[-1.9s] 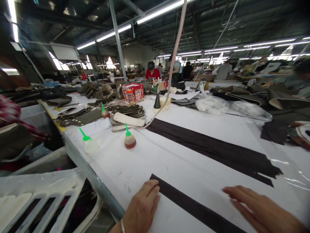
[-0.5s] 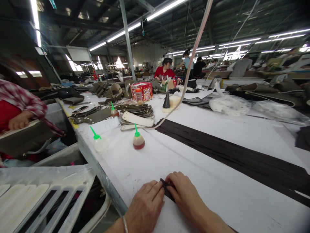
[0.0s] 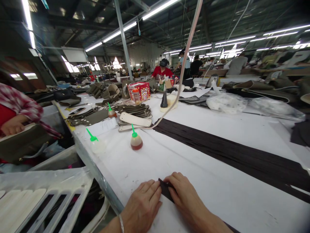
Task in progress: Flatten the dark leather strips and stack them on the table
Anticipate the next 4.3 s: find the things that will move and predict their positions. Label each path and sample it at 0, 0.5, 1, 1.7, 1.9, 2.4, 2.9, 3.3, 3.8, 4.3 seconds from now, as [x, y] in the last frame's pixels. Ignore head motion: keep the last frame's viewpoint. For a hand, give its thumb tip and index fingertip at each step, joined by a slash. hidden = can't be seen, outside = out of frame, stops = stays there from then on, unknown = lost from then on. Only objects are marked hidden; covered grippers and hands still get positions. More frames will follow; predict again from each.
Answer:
left hand: [159, 200]/[163, 189] [159, 200]/[163, 188] [157, 197]/[162, 187] [153, 195]/[161, 189] [147, 186]/[153, 183] [152, 185]/[160, 179] [152, 187]/[162, 180] [150, 189]/[167, 184] [150, 193]/[174, 188] [155, 181]/[168, 175]
right hand: [173, 188]/[163, 185] [173, 191]/[163, 190] [172, 194]/[161, 184] [177, 192]/[168, 189] [174, 189]/[166, 191] [169, 186]/[163, 188] [177, 192]/[170, 192] [182, 197]/[174, 196] [200, 211]/[189, 208] [182, 195]/[177, 197]

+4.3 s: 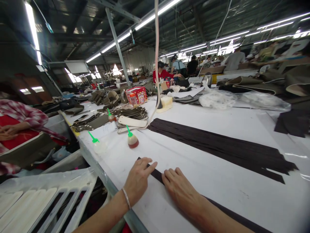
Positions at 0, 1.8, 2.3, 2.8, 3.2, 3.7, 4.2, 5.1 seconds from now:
dark brown leather strip: [186, 192] [152, 170] [183, 192] [182, 192] [182, 191] [194, 201] [202, 209] [204, 208]
left hand: [146, 171]/[158, 165] [154, 174]/[164, 166] [163, 181]/[172, 179] [163, 180]/[174, 178] [164, 183]/[178, 181] [165, 183]/[183, 185] [196, 208]/[211, 205] [197, 214]/[222, 216]
right hand: [169, 182]/[165, 183] [132, 177]/[131, 169] [188, 186]/[176, 183] [190, 191]/[179, 188] [197, 198]/[185, 195] [216, 216]/[201, 210] [225, 225]/[210, 217] outside

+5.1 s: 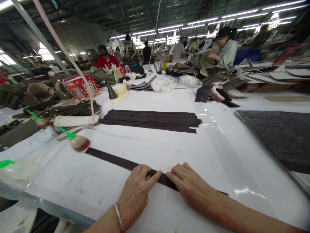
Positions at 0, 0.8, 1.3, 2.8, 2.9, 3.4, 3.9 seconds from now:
dark brown leather strip: [150, 173] [151, 174] [148, 173] [148, 174] [148, 174] [141, 171] [143, 171]
left hand: [145, 180]/[161, 171] [162, 186]/[174, 179] [163, 188]/[179, 179] [187, 199]/[204, 190] [187, 200]/[205, 191] [190, 202]/[214, 194] [190, 203]/[214, 194]
right hand: [177, 179]/[167, 179] [183, 184]/[178, 186] [200, 191]/[192, 193] [238, 211]/[219, 203] [240, 213]/[221, 204] [254, 215]/[228, 199] [240, 205]/[224, 201]

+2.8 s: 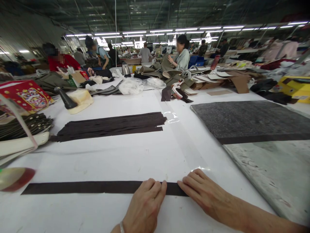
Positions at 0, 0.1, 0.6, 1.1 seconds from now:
dark brown leather strip: [114, 187] [113, 188] [104, 187] [106, 187]
left hand: [155, 198]/[168, 183] [155, 198]/[169, 183] [157, 200]/[175, 183] [158, 200]/[175, 183]
right hand: [192, 191]/[180, 190] [193, 192]/[181, 190] [201, 189]/[184, 184] [193, 184]/[182, 186]

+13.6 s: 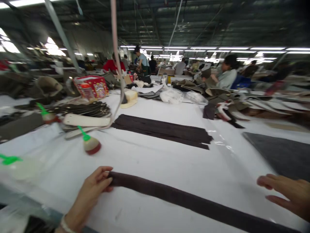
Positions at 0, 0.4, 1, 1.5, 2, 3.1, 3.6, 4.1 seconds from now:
dark brown leather strip: [194, 204] [153, 190] [148, 184] [148, 183] [149, 183] [147, 182] stops
left hand: [116, 177]/[113, 170] [110, 178]/[110, 170] [103, 191]/[113, 180] [104, 190]/[112, 179] [104, 190]/[111, 179] [101, 188]/[108, 179] stops

